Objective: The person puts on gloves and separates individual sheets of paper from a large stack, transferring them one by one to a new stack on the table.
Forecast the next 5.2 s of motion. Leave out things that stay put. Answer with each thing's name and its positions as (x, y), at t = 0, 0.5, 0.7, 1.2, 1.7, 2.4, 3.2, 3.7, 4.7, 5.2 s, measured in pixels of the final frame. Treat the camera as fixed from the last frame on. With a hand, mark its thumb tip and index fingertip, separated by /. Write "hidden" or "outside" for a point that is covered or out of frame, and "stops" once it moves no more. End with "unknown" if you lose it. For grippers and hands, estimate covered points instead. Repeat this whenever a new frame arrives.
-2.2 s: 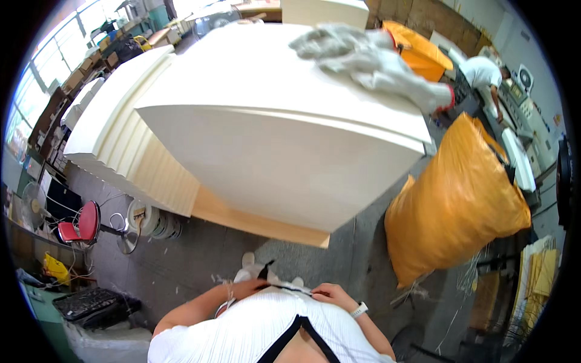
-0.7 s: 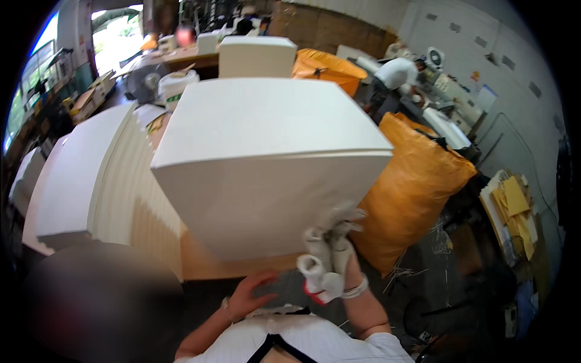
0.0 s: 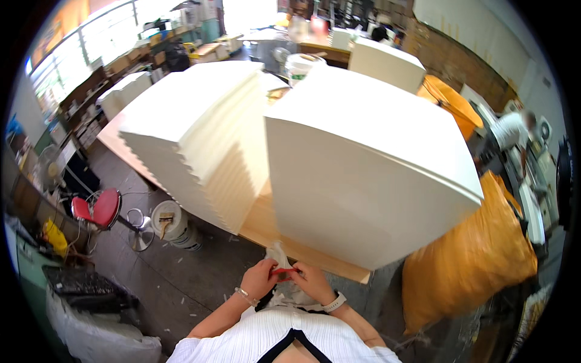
white work glove with red cuff: (281, 263) (279, 289) (283, 289) (283, 289) (283, 289) (271, 287) (248, 309) (261, 291) (309, 298) hidden
white work glove with red cuff: (290, 290) hidden hidden hidden hidden hidden (292, 311) (303, 316) (327, 311) (317, 294)
left hand: (279, 274)/(275, 266) (250, 292)/(253, 286) (238, 313)/(235, 309) (272, 347)/(261, 354) (296, 350)/(281, 361) (300, 355)/outside (265, 316)/(256, 315) (261, 294)/(267, 289) (323, 294)/(328, 279) (290, 292)/(316, 279)
right hand: (288, 273)/(291, 269) (292, 290)/(297, 288) (289, 285)/(294, 284) (275, 284)/(274, 282) (290, 284)/(288, 281) (280, 286)/(280, 285) (265, 307)/(261, 304) (284, 309)/(280, 307) (315, 304)/(309, 308) (287, 307)/(283, 305)

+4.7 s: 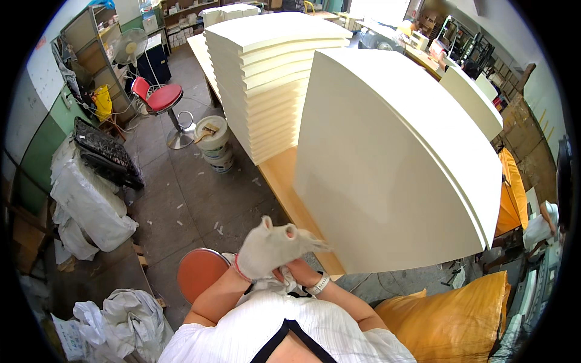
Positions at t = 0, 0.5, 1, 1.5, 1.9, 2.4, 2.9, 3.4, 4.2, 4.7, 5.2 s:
white work glove with red cuff: (283, 282) (285, 257) (287, 228) (262, 189) (279, 197) (283, 211) (285, 249) hidden hidden hidden hidden
left hand: (284, 246)/(300, 240) (255, 214)/(282, 212) (273, 242)/(279, 222) (238, 190)/(247, 184) (265, 197)/(270, 193) (252, 210)/(257, 208) (251, 241)/(256, 238) (258, 263)/(271, 266) (310, 286)/(309, 283) (297, 272)/(300, 268) (294, 126)/(293, 92)
right hand: (276, 261)/(268, 262) (250, 243)/(248, 241) (322, 190)/(312, 195) (301, 178)/(290, 176) (257, 210)/(262, 206) (288, 227)/(295, 220) (294, 237)/(307, 225) (316, 278)/(313, 266) (299, 272)/(308, 272) (280, 253)/(285, 251) (407, 297)/(422, 297)

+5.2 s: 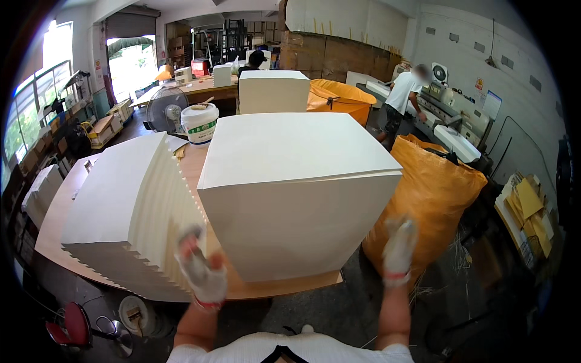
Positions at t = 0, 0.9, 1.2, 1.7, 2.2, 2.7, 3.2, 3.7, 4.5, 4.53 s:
batch of white paper sheets: (292, 147) (297, 148) (305, 151) (309, 151) (319, 133) (320, 147) stops
left hand: (227, 254)/(198, 234) (206, 186)/(191, 170) (202, 185)/(186, 169) (196, 188)/(178, 169) (341, 166)/(338, 162) (343, 171)/(341, 166) (407, 230)/(414, 214) (396, 254)/(402, 246) (426, 217)/(425, 211) (428, 221)/(426, 214)
right hand: (393, 231)/(395, 220) (394, 173)/(398, 158) (390, 173)/(394, 159) (399, 173)/(393, 160) (398, 158)/(402, 176) (457, 161)/(443, 146) (465, 174)/(457, 153) (423, 163)/(425, 166) (373, 191)/(383, 186) (375, 190)/(385, 186)

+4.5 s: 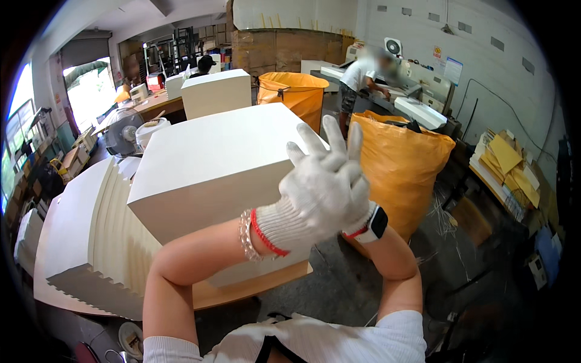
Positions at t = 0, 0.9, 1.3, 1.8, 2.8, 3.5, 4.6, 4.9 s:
batch of white paper sheets: (218, 145) (226, 126) (220, 127) (229, 122) stops
left hand: (361, 196)/(358, 189) (261, 162)/(258, 159) (254, 160)/(258, 160) (258, 163)/(259, 157) (261, 179)/(257, 155) (264, 178)/(262, 153) (261, 173)/(275, 149) (266, 173)/(267, 151)
right hand: (294, 174)/(305, 168) (305, 123)/(313, 124) (301, 113)/(299, 99) (322, 113)/(327, 141) (322, 118)/(321, 136) (319, 121)/(321, 135) (318, 121)/(324, 136) (318, 125)/(324, 131)

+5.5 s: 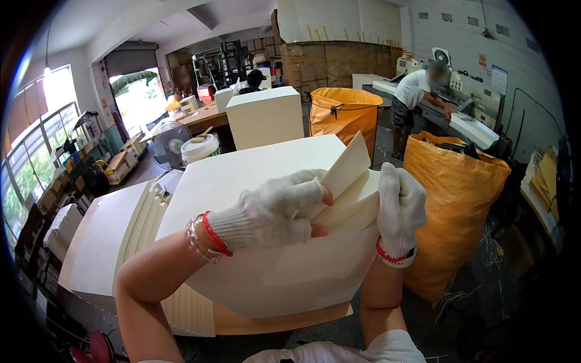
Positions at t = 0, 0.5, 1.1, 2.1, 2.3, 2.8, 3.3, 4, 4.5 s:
left hand: (314, 233)/(327, 204) (314, 231)/(328, 211) (309, 226)/(331, 207) (309, 224)/(331, 207) (312, 227)/(325, 208) (314, 228)/(330, 210) (307, 226)/(330, 209) (299, 217)/(326, 203) (310, 225)/(329, 208)

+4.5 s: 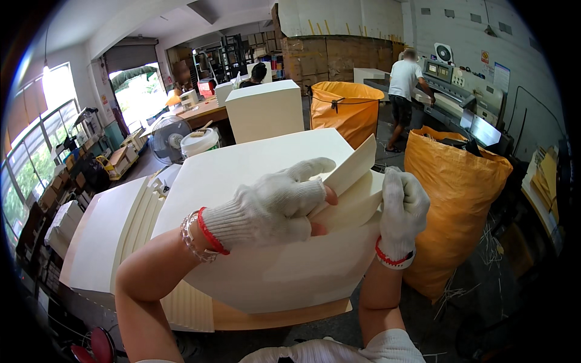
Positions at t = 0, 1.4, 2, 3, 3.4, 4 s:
left hand: (308, 221)/(328, 204) (308, 224)/(314, 206) (308, 224)/(323, 206) (307, 226)/(330, 197) (309, 227)/(324, 209) (305, 222)/(326, 211)

